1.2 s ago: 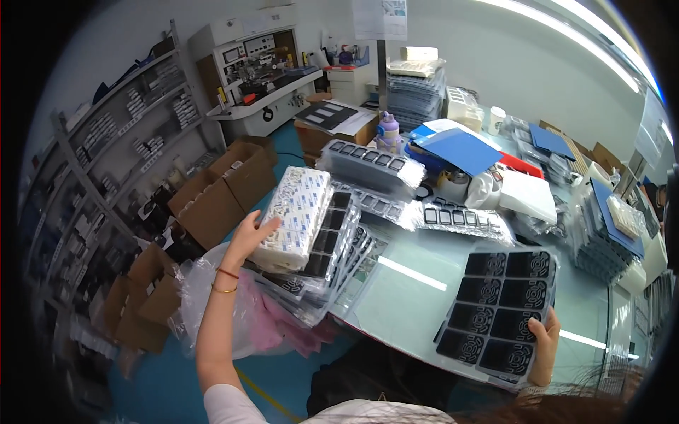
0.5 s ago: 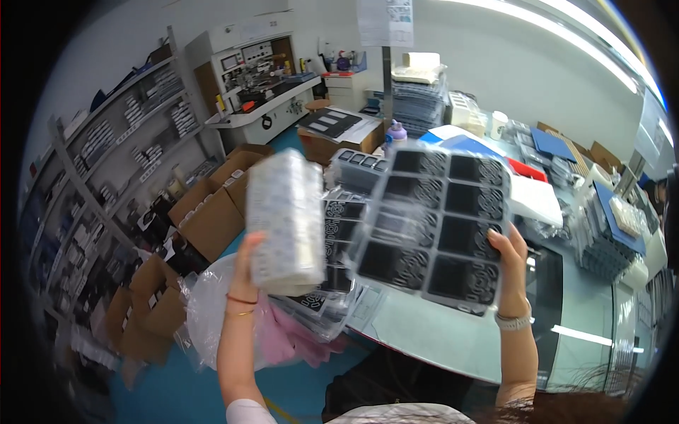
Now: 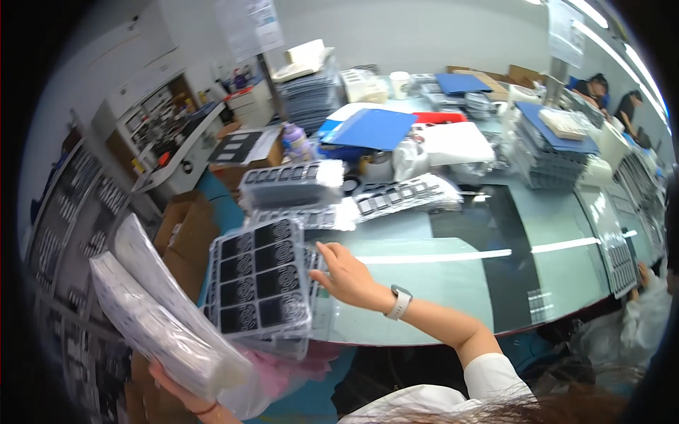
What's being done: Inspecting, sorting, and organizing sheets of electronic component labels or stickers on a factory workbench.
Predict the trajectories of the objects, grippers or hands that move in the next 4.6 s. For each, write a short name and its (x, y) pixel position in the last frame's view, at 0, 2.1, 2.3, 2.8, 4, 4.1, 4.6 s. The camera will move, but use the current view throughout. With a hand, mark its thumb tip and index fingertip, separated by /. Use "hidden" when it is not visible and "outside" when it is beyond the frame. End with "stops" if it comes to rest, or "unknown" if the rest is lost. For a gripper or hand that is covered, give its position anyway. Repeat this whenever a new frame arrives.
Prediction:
thick stack of white sticker sheets: (161, 334) (530, 273) (524, 263) (529, 272) (542, 290) (542, 290) (554, 287)
thin pack of white sticker sheets: (172, 291) (560, 276) (560, 276) (560, 276) (591, 247) (555, 266) (470, 303)
clear plastic wrapper bag: (172, 291) (560, 276) (560, 276) (560, 276) (591, 247) (555, 266) (470, 303)
left hand: (166, 361)/(156, 340) (434, 321)/(433, 318) (438, 321)/(436, 317) (438, 322)/(435, 320) (428, 322)/(429, 318) (429, 322)/(431, 316) (439, 332)/(449, 293)
right hand: (310, 276)/(318, 242) (521, 292)/(539, 262) (523, 291)/(537, 258) (522, 293)/(540, 263) (591, 270)/(586, 282) (558, 283)/(554, 291) (542, 300)/(563, 274)

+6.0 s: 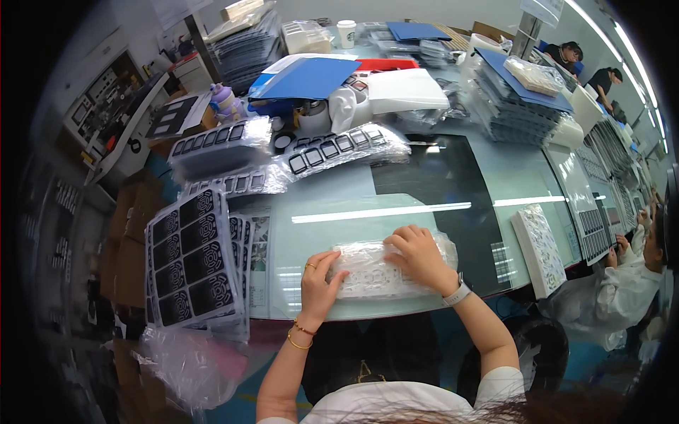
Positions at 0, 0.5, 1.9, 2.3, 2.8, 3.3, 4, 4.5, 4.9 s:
thin pack of white sticker sheets: (387, 268) (383, 270) (366, 267) (391, 263) (412, 245) (425, 257) (417, 257) (415, 258) (404, 271)
clear plastic wrapper bag: (387, 268) (383, 270) (366, 267) (391, 263) (412, 245) (425, 257) (417, 257) (415, 258) (404, 271)
small white utility knife: hidden hidden hidden (411, 253) (434, 315) (476, 276) (446, 314) (464, 304) (455, 244)
left hand: (347, 275)/(336, 251) (342, 269)/(333, 262) (305, 275)/(301, 266) (351, 312)/(357, 296) (401, 297)/(398, 297) (420, 316)/(415, 319) (408, 302)/(408, 300) (403, 302)/(404, 300) (414, 264)/(420, 241)
right hand: (391, 255)/(390, 245) (387, 249)/(390, 248) (430, 254)/(419, 258) (415, 259)/(413, 257) (435, 321)/(436, 319) (474, 282)/(472, 283) (444, 319)/(444, 319) (462, 306)/(460, 306) (457, 248)/(455, 252)

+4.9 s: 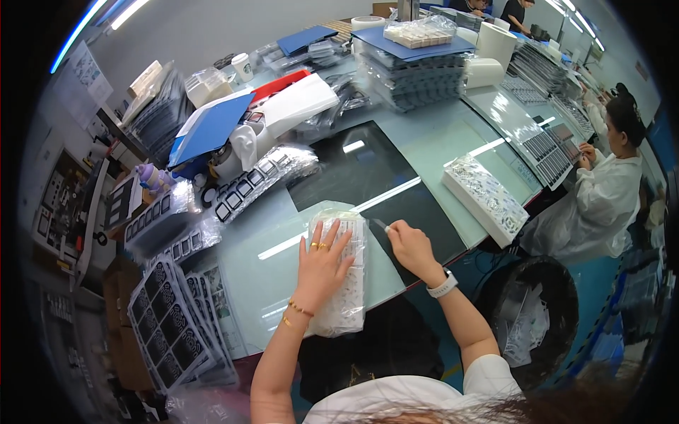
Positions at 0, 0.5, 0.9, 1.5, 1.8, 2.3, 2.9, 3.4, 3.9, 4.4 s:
thin pack of white sticker sheets: (337, 273) (336, 273) (337, 273) (339, 274) (340, 273) (334, 265) (304, 271) (300, 258) (308, 271) (302, 269)
clear plastic wrapper bag: (337, 273) (336, 273) (337, 273) (339, 274) (340, 273) (334, 265) (304, 271) (300, 258) (308, 271) (302, 269)
small white utility knife: (386, 228) (375, 231) (373, 250) (376, 308) (372, 365) (385, 235) (390, 238) (390, 238) (394, 234) (342, 273)
left hand: (352, 262)/(349, 238) (351, 253)/(350, 227) (350, 253)/(350, 227) (347, 250)/(350, 227) (348, 250)/(351, 227) (352, 286)/(341, 280) (292, 279)/(290, 281) (278, 255)/(272, 256) (326, 267)/(325, 265) (316, 264)/(312, 264)
right hand: (391, 230)/(393, 234) (382, 232)/(380, 235) (379, 251)/(378, 253) (381, 307)/(379, 307) (379, 368)/(379, 369) (384, 260)/(387, 251) (329, 276)/(341, 276) (322, 258)/(338, 262) (402, 246)/(408, 241) (353, 279)/(349, 280)

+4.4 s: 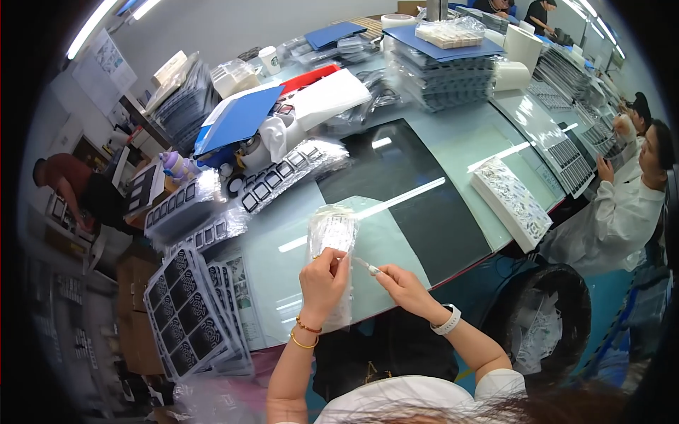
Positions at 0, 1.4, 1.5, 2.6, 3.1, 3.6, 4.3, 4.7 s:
thin pack of white sticker sheets: (331, 263) (329, 266) (328, 266) (336, 268) (326, 274) (341, 286) (284, 248) (336, 242)
clear plastic wrapper bag: (331, 263) (330, 266) (329, 266) (340, 265) (350, 258) (356, 274) (520, 261) (585, 326)
small white utility knife: (371, 269) (369, 254) (369, 255) (415, 219) stops
left hand: (345, 259)/(341, 259) (344, 261)/(342, 261) (343, 261)/(341, 261) (319, 258)/(316, 260) (325, 266)/(314, 241) (338, 265)/(333, 249) (249, 247)/(251, 235) (294, 236)/(305, 225)
right hand: (381, 275)/(376, 276) (374, 259)/(371, 258) (373, 260)/(371, 259) (358, 235)/(367, 235) (348, 228)/(361, 241) (381, 204)/(381, 209) (584, 215)/(573, 209) (620, 284)/(618, 297)

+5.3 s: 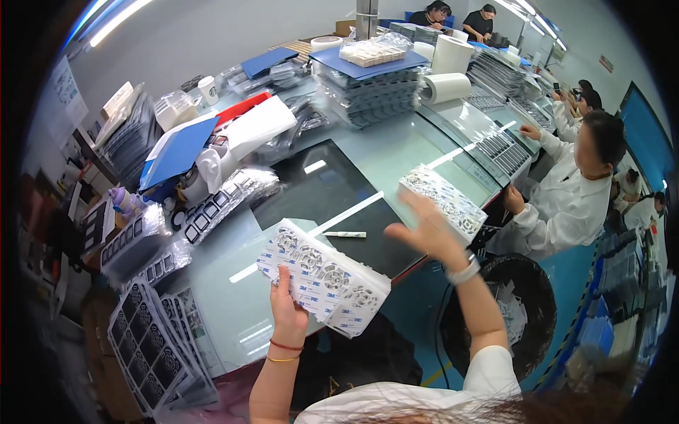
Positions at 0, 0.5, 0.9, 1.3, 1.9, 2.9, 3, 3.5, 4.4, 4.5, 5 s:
thick stack of white sticker sheets: (446, 204) (408, 207) (400, 210) stops
thin pack of white sticker sheets: (324, 278) (328, 272) (354, 251) (416, 206) (433, 189) (423, 197) stops
sheet of eight black labels: (146, 346) (146, 346) (146, 346) (146, 346) (146, 346) (146, 346) (147, 344) (110, 307) (294, 280) (292, 278) (287, 276)
left hand: (286, 264)/(290, 253) (287, 260)/(295, 249) (318, 239)/(322, 233) (307, 289)/(308, 270) (273, 347)/(268, 330) (175, 359)/(174, 363) (185, 360)/(180, 368) (118, 382)/(120, 375) (227, 301)/(225, 292) (226, 290)/(228, 283) (222, 268)/(229, 264)
right hand: (398, 231)/(409, 195) (394, 222)/(411, 187) (362, 250)/(361, 226) (421, 199)/(423, 181) (430, 203)/(433, 167) (320, 279)/(310, 261) (321, 281)/(313, 266) (320, 277)/(311, 268) (318, 241)/(316, 222) (312, 254)/(309, 236) (255, 261)/(247, 252)

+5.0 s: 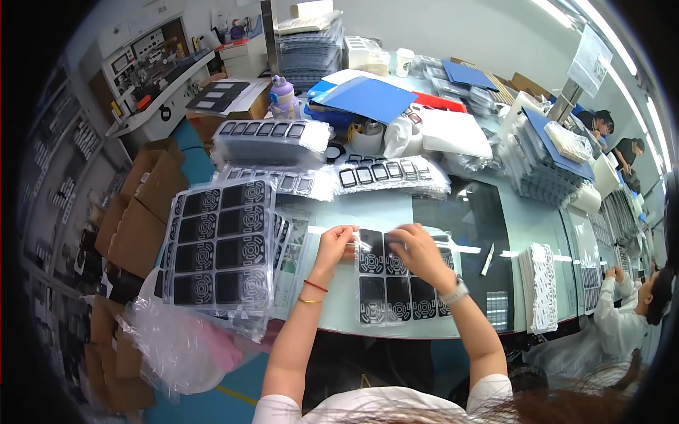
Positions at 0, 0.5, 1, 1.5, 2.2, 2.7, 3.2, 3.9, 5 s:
sheet of eight black labels: (403, 276) (406, 278) (394, 281) (393, 281) stops
clear protective film: hidden (363, 230) (360, 241) (383, 264) (403, 296) (408, 319) (434, 337) (484, 398) (151, 344)
left hand: (350, 228)/(357, 228) (354, 226)/(358, 232) (341, 228)/(341, 223) (342, 251)/(350, 231) (335, 254)/(346, 231) (336, 253)/(348, 230) (333, 251)/(345, 230) (341, 257)/(327, 227) (165, 361)/(162, 351)
right hand: (394, 246)/(393, 234) (367, 231)/(364, 225) (362, 246)/(364, 243) (396, 288)/(396, 285) (427, 328)/(429, 330) (441, 355)/(443, 356) (463, 383)/(467, 383) (518, 369)/(521, 371) (443, 286)/(439, 280)

